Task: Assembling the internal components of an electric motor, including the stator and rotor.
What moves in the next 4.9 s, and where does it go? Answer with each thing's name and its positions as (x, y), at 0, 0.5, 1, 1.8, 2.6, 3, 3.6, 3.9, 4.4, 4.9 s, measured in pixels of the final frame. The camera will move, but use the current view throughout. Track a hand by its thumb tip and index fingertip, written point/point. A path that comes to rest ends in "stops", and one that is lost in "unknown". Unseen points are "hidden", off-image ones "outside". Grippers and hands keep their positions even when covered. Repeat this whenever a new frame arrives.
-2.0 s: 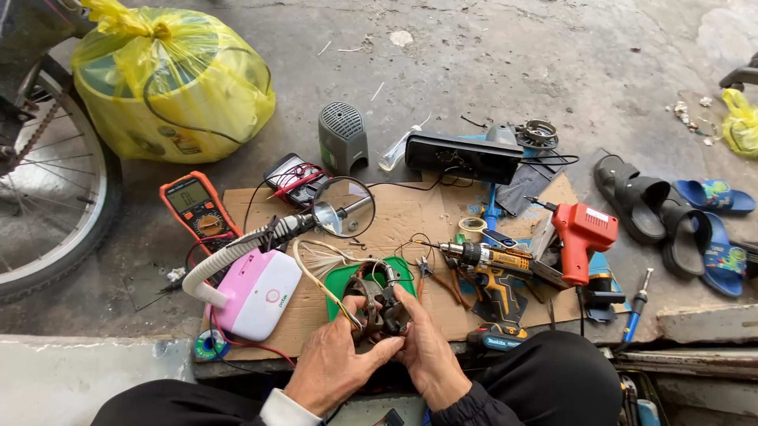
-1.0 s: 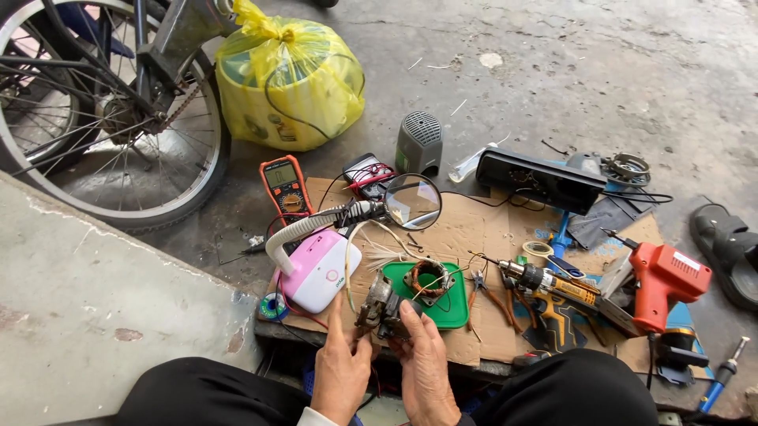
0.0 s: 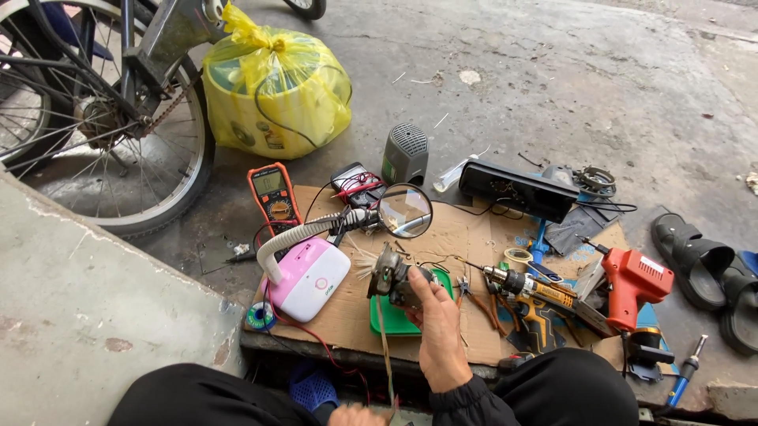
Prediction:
metal motor end housing with black capacitor: (397, 282) (420, 303) (423, 293) (421, 290) (417, 289) (418, 288) (429, 285) (440, 286) (442, 297) (460, 302)
copper-wound stator with white cable: (418, 285) (418, 285) (418, 285) (415, 283) (416, 285) (418, 287) (421, 286) (425, 288) (419, 292) (421, 305)
left hand: (396, 423)/(391, 423) (408, 330)/(390, 294) (395, 306)/(405, 300) (399, 303)/(396, 285) (389, 291)/(404, 275) (393, 284)/(405, 276) (421, 311)/(395, 266) (427, 316)/(404, 268) (420, 315)/(400, 272) (423, 326)/(410, 279)
right hand: (414, 272)/(413, 280) (435, 286)/(447, 309) (428, 307)/(445, 286) (423, 302)/(439, 273) (418, 299)/(430, 271) (418, 296)/(433, 273) (437, 294)/(457, 272) (447, 295)/(465, 275) (454, 312)/(469, 287) (469, 314)/(485, 296)

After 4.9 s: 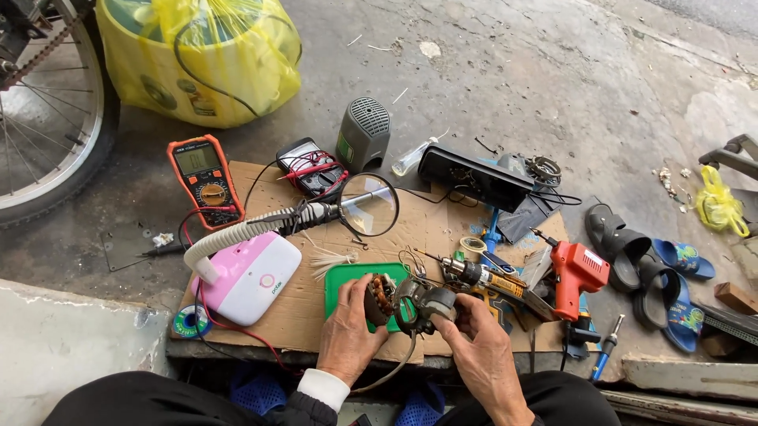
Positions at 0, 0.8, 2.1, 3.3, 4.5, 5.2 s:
metal motor end housing with black capacitor: (426, 305) (422, 307) (403, 286) (407, 291) (416, 306) (402, 352)
copper-wound stator with white cable: (379, 299) (379, 302) (376, 299) (377, 298) (371, 297) (364, 278)
left hand: (383, 327)/(371, 276) (385, 329)/(372, 280) (380, 331)/(370, 279) (380, 329)/(370, 279) (378, 326)/(369, 278) (367, 310)/(341, 264)
right hand: (438, 321)/(451, 297) (431, 300)/(442, 307) (405, 279)/(416, 281) (408, 293)/(417, 275) (435, 313)/(438, 286) (430, 376)/(419, 331)

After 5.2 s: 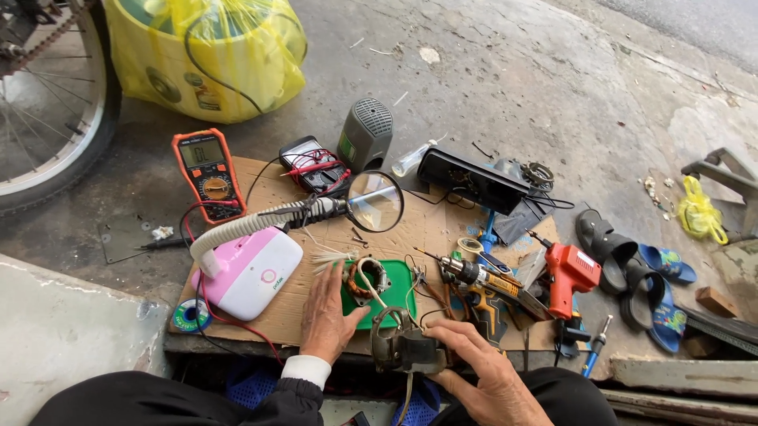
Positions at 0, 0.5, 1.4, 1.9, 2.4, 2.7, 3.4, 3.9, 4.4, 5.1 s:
metal motor end housing with black capacitor: (406, 347) (407, 342) (465, 349) (507, 325) (519, 306) (518, 319) (461, 310) (446, 310) (446, 308) (429, 308)
left hand: (367, 307)/(343, 261) (379, 318)/(399, 313) (320, 270)/(341, 279) (387, 370)/(374, 346) (383, 339)/(382, 327) (383, 301)/(389, 298) (414, 311)/(413, 306) (416, 311)/(419, 317) (437, 327)/(440, 327) (404, 321)/(412, 334)
right hand: (433, 370)/(423, 326) (427, 367)/(419, 317) (470, 359)/(485, 307) (515, 329)/(532, 298) (537, 305)/(540, 286) (539, 316)/(537, 295) (484, 322)/(497, 292) (462, 326)/(478, 290) (453, 319)/(468, 290) (434, 320)/(455, 296)

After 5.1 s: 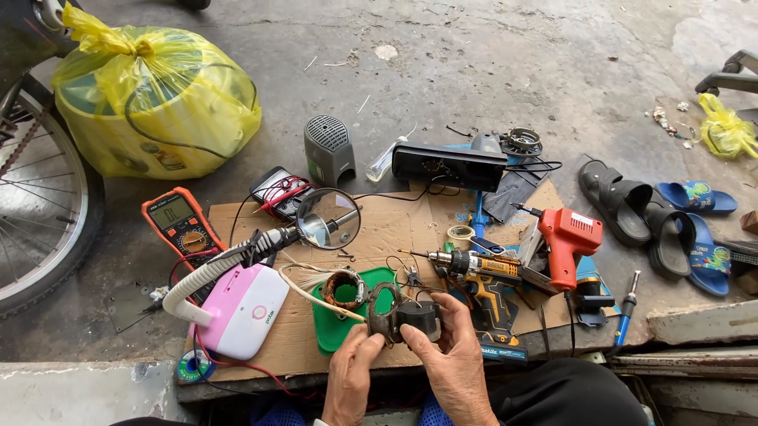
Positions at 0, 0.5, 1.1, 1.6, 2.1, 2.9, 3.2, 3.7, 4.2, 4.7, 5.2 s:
metal motor end housing with black capacitor: (402, 317) (398, 321) (393, 326) (393, 323) (381, 326) (367, 326) (350, 311) (341, 307) (342, 299) (344, 299) (349, 296)
left hand: (377, 336)/(391, 346) (357, 314)/(372, 317) (362, 319)/(385, 322) (366, 336)/(390, 330) (375, 361)/(353, 350) outside outside (332, 354)/(334, 358) (351, 335)/(359, 356) (372, 340)/(375, 358) (364, 329)/(331, 295)
right hand: (405, 329)/(429, 297) (400, 331)/(421, 301) (400, 329)/(411, 301) (399, 325)/(416, 303) (385, 335)/(410, 314) (367, 341)/(393, 308) (336, 325)/(369, 298) (338, 320)/(346, 276) (341, 311)/(346, 267) (350, 316)/(344, 273) (359, 310)/(353, 272)

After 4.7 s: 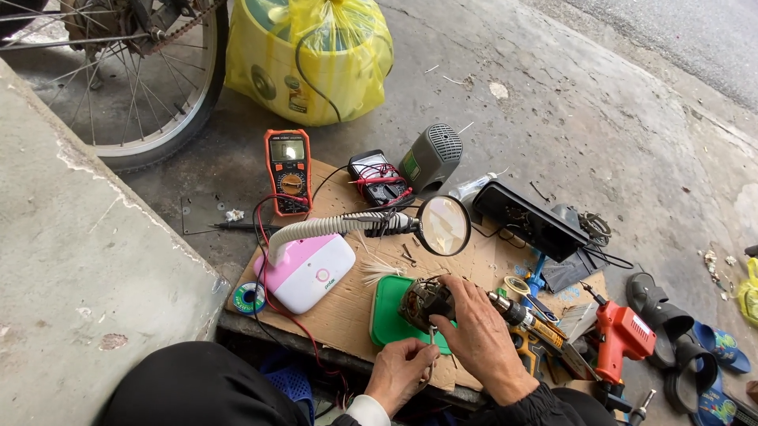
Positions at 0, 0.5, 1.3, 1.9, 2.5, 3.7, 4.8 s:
metal motor end housing with black capacitor: (432, 302) (437, 301) (481, 327) (470, 359) (461, 350) (438, 339) (438, 342)
copper-wound stator with white cable: (413, 303) (413, 303) (440, 310) (426, 348) (433, 328) (414, 320) (420, 317)
left hand: (436, 348)/(433, 366) (413, 333)/(395, 288) (452, 342)/(440, 293) (448, 338)/(429, 303) (455, 295)/(440, 291) (418, 290)/(424, 277) (425, 297)/(432, 275)
right hand: (432, 319)/(441, 278) (442, 318)/(449, 281) (495, 343)/(506, 309) (497, 369)/(495, 337) (482, 352)/(479, 328) (446, 358)/(450, 315) (440, 365)/(452, 316)

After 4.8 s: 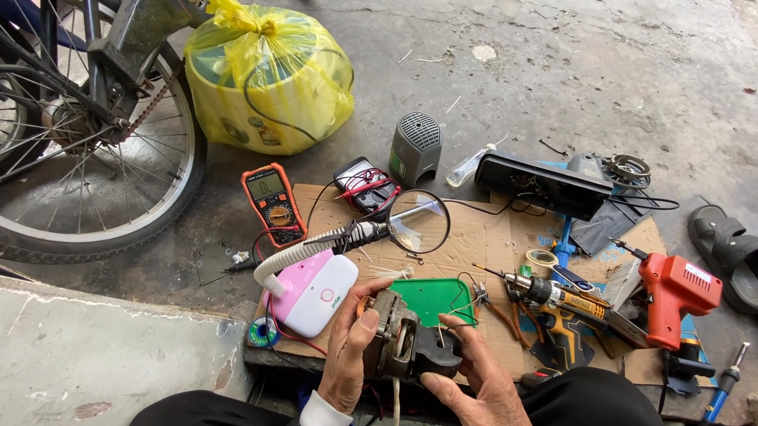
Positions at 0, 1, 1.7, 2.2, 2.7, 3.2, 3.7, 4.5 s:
metal motor end housing with black capacitor: (424, 349) (437, 358) (446, 361) (442, 350) (444, 344) (446, 340) (438, 338) (437, 339)
copper-wound stator with white cable: (378, 333) (396, 337) (410, 335) (401, 325) (402, 334) stops
left hand: (372, 313)/(391, 285) (407, 360)/(410, 289) (419, 359)/(419, 287) (405, 328)/(411, 276) (402, 331)/(405, 285) (413, 314)/(408, 280) (395, 296)/(409, 291) (395, 303)/(401, 278)
right hand: (426, 374)/(438, 317) (430, 382)/(439, 318) (435, 385)/(451, 320) (436, 375)/(454, 310) (459, 331)/(450, 294) (458, 317)/(461, 295) (448, 319)/(454, 297) (445, 326)/(445, 304)

